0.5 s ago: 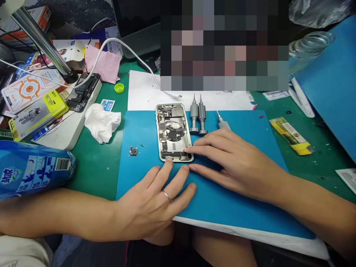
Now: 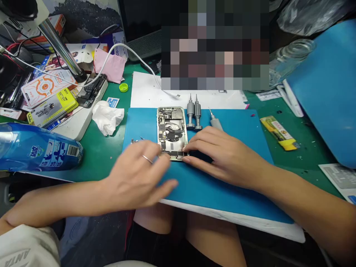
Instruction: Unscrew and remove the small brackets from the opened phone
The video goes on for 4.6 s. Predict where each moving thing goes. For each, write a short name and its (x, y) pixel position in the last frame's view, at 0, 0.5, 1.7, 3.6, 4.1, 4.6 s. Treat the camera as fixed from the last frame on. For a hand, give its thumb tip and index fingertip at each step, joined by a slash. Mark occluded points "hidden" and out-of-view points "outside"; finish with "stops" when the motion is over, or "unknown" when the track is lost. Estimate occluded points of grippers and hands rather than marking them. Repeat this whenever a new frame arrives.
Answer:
small metal bracket: (134, 142) (132, 142) (197, 143) hidden hidden (165, 146)
left hand: (174, 182)/(161, 164) (135, 146)/(131, 140) (191, 139)/(196, 118) (165, 173)/(169, 153) stops
right hand: (184, 159)/(184, 154) (183, 158)/(185, 156) (192, 149)/(200, 148) unknown

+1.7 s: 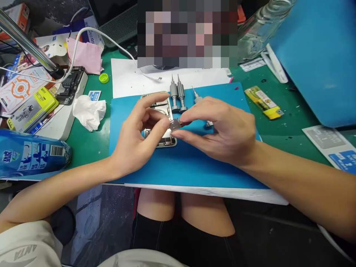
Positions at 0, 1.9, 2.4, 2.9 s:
small metal bracket: (175, 125) hidden hidden (150, 134)
left hand: (168, 121)/(171, 99) (151, 160)/(154, 140) stops

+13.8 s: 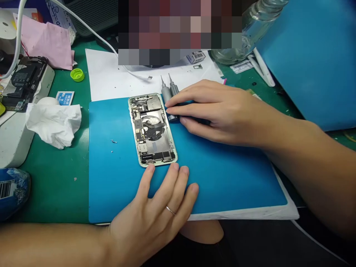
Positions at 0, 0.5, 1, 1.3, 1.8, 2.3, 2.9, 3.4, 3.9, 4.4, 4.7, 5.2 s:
dark gray fluted screwdriver: (174, 90) (174, 90) (174, 90) (174, 90) (174, 90) (174, 90) (174, 90) (174, 90) (171, 95) (198, 95) (212, 96) (209, 92)
left hand: (178, 212)/(199, 185) (181, 212)/(198, 186) (180, 207)/(196, 183) (180, 209)/(196, 184) (179, 208)/(195, 183) (178, 211)/(195, 183) (177, 210)/(191, 182) (176, 209)/(194, 183) stops
right hand: (181, 121)/(165, 118) (178, 125)/(158, 119) (178, 123)/(166, 122) (175, 125)/(166, 126) (193, 108)/(177, 114) (198, 101)/(186, 109) (202, 108)/(207, 104) (186, 103)/(185, 97) (178, 118)/(179, 116) (226, 85)/(225, 99) (251, 47)/(240, 79) (190, 104)/(197, 65)

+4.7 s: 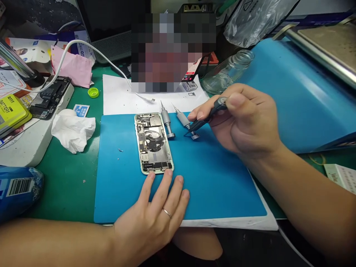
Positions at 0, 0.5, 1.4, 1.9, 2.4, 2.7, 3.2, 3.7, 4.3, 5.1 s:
dark gray fluted screwdriver: (202, 121) (200, 118) (162, 154) (143, 172) (182, 135) (211, 108) (204, 112) (203, 114) (201, 116) (202, 119)
tiny screw: hidden hidden (123, 160) (124, 160) (137, 151) (145, 144) (160, 133) (159, 140) (158, 141) (157, 143)
left hand: (175, 213)/(190, 191) (177, 214)/(190, 192) (178, 217)/(190, 193) (177, 217)/(190, 193) (186, 229)/(192, 194) (204, 175)/(188, 157) (164, 145)/(157, 137) (161, 143)/(159, 143) (163, 144)/(159, 140) (161, 143)/(157, 148)
right hand: (224, 95)/(222, 111) (187, 125)/(191, 99) unknown

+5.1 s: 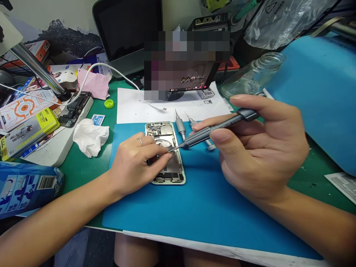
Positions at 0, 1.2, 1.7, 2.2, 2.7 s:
dark gray fluted screwdriver: (210, 131) (207, 131) (208, 130) (208, 131) (201, 136)
left hand: (171, 152)/(168, 157) (171, 152)/(168, 155) (171, 154)/(168, 153) (173, 155)/(169, 155) (179, 159)/(171, 146)
right hand: (202, 134)/(240, 99) (203, 130)/(233, 94) (203, 131)/(232, 93) (204, 132)/(237, 97) (196, 140)/(238, 103)

